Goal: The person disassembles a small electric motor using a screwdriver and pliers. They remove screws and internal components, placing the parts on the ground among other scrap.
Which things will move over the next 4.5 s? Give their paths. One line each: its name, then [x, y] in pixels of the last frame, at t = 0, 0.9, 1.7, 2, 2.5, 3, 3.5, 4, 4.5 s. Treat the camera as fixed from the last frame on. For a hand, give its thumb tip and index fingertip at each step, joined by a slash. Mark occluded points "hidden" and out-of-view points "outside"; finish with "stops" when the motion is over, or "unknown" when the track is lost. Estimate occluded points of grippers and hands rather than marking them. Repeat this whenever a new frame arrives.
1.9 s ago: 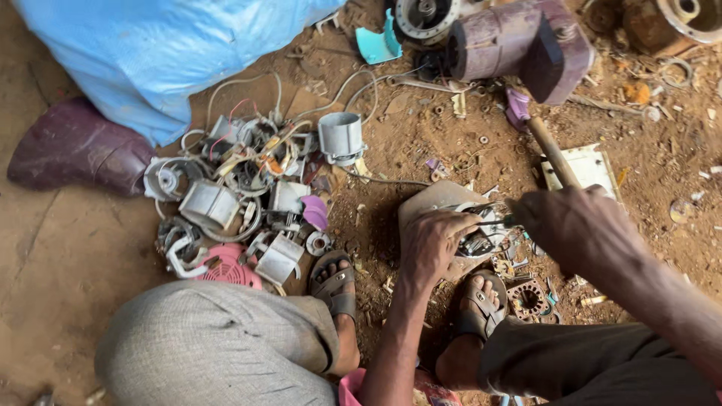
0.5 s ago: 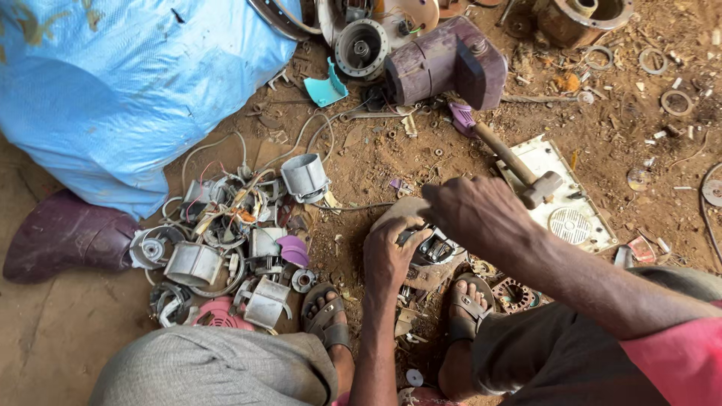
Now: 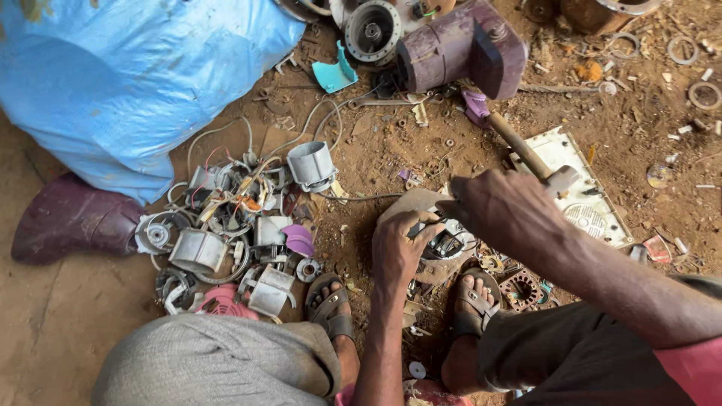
left hand: [436, 226]/[431, 215] [438, 230]/[432, 221] [432, 228]/[434, 217] [439, 228]/[433, 220] [435, 232]/[432, 219] [420, 240]/[424, 226] stops
right hand: [451, 207]/[473, 209] [442, 212]/[458, 204] [447, 202]/[450, 197] [454, 204]/[480, 210] [457, 206]/[475, 212] [455, 204]/[469, 206] [459, 207]/[473, 206] [462, 206]/[463, 201] [456, 209]/[458, 202]

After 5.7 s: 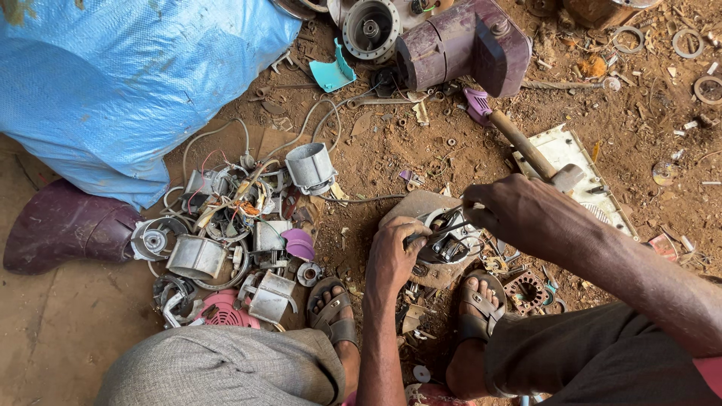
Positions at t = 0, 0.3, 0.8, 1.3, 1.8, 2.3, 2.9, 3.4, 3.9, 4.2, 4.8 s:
small grey metal electric motor: [450, 237] [450, 238] [450, 236] [449, 238] [441, 241] [445, 239] [446, 272] [448, 269] [444, 267] stops
long screwdriver with dark handle: [460, 222] [460, 220] [485, 192] [482, 191] [453, 259] [492, 254] [515, 298] [511, 270] [485, 249] [484, 249] [481, 261]
left hand: [425, 242]/[427, 233] [425, 243]/[426, 232] [418, 220]/[415, 217] [439, 272]/[415, 218] [451, 259]/[422, 220] [439, 281]/[417, 217] [430, 323]/[427, 258] [445, 315]/[445, 251] [448, 299]/[410, 246] [444, 296]/[405, 251] [444, 305]/[410, 248]
right hand: [472, 214]/[475, 215] [467, 221]/[460, 205] [493, 190]/[495, 180] [469, 217]/[466, 200] [469, 230]/[445, 228] [498, 253]/[469, 228] [519, 289]/[483, 257] [505, 277]/[466, 234] [493, 262]/[456, 215] [486, 260]/[456, 213] [507, 282]/[471, 221]

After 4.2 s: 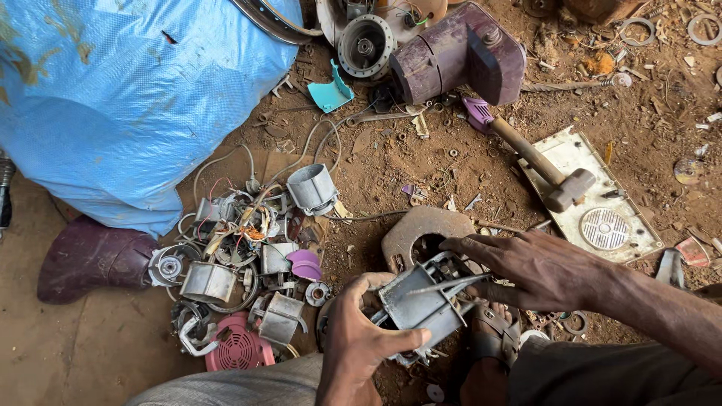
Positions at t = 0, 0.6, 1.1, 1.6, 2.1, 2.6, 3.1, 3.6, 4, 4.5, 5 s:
small grey metal electric motor: [426, 302] [427, 303] [438, 278] [442, 276] [438, 287] [439, 287] [439, 286] [440, 279] stops
long screwdriver with dark handle: [472, 280] [470, 292] [459, 296] [461, 275] [477, 261] [475, 261] [478, 269] [471, 273] [470, 271] [470, 266] [466, 278]
left hand: [426, 333]/[393, 281] [425, 344]/[395, 280] [431, 317]/[403, 258] [433, 314]/[405, 253] [432, 328]/[405, 267] [435, 331]/[405, 269] [433, 328]/[408, 264] [425, 321]/[410, 258] [421, 321]/[409, 257] [421, 323]/[405, 261] [419, 318]/[410, 254]
right hand: [473, 293]/[444, 240] [495, 317]/[461, 247] [492, 319]/[452, 254] [488, 300]/[459, 246] [479, 288]/[451, 245] [481, 286]/[450, 244] [482, 294]/[457, 245] [477, 303]/[458, 254] [474, 305]/[459, 255] [475, 296]/[454, 248] [477, 309]/[458, 253]

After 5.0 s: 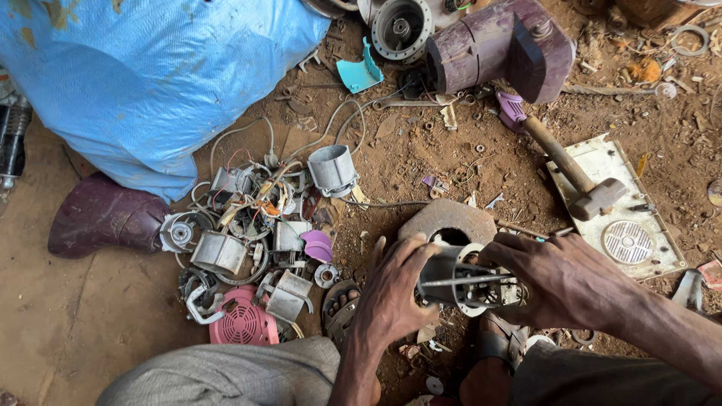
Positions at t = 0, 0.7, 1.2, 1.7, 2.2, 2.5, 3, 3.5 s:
small grey metal electric motor: [464, 277] [476, 264] stops
long screwdriver with dark handle: [491, 279] [542, 253] [535, 294] [526, 299] [520, 298] [506, 306] [525, 295] [526, 295]
left hand: [436, 314]/[432, 249] [463, 304]/[437, 251] [459, 278]/[450, 259] stops
right hand: [500, 311]/[483, 253] [520, 265]/[520, 229] [543, 315]/[536, 284] [541, 319]/[528, 290] [535, 318]/[523, 289] [525, 329]/[513, 302] [536, 313]/[531, 288] [536, 314]/[534, 290]

